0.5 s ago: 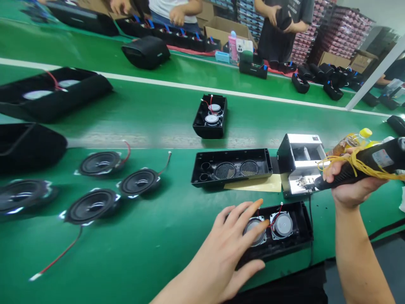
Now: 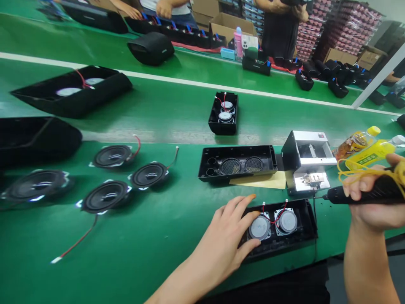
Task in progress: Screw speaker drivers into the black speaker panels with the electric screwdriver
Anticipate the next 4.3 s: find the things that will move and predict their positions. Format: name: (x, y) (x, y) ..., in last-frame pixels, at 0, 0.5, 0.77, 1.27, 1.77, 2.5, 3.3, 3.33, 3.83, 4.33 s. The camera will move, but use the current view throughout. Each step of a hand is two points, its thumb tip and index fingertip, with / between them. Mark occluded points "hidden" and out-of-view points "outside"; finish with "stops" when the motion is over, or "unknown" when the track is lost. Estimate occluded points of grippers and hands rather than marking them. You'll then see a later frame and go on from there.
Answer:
black electric screwdriver with yellow cord: (377, 189) (328, 187) (317, 171) (309, 169) (300, 178) (283, 196) (372, 195) (372, 195) (378, 210) (383, 216)
left hand: (251, 235)/(259, 217) (256, 239)/(260, 219) (257, 238)/(260, 219) (257, 237)/(259, 218) (256, 237)/(259, 218) (255, 238)/(262, 219) (270, 214)/(268, 210) (270, 214)/(269, 210) (275, 211)/(273, 205) (272, 218)/(271, 209)
right hand: outside/(383, 160) (351, 197)/(302, 168) (330, 191)/(287, 164) (317, 186)/(279, 179) (308, 196)/(275, 184) (289, 212)/(270, 188) outside/(361, 178) outside/(359, 178) outside/(387, 183) outside/(389, 183)

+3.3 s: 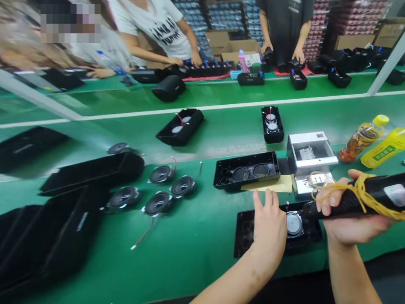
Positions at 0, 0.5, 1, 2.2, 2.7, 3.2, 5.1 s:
black electric screwdriver with yellow cord: (362, 198) (377, 214) (384, 221) hidden hidden (307, 215) (288, 177)
left hand: (279, 215)/(278, 211) (285, 212)/(284, 206) (281, 219)/(280, 211) (279, 254)/(272, 257) (279, 258)/(271, 262) (264, 238)/(262, 224) (269, 239)/(271, 219)
right hand: outside/(350, 178) outside/(391, 182) outside/(393, 181) unknown

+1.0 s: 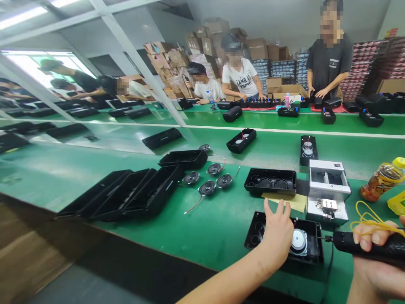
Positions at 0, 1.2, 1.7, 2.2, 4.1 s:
black electric screwdriver with yellow cord: (375, 246) hidden hidden (302, 212) (295, 184)
left hand: (288, 235)/(289, 226) (278, 251)/(272, 254) (277, 253)/(270, 256) (269, 240)/(271, 227) (274, 246)/(280, 229)

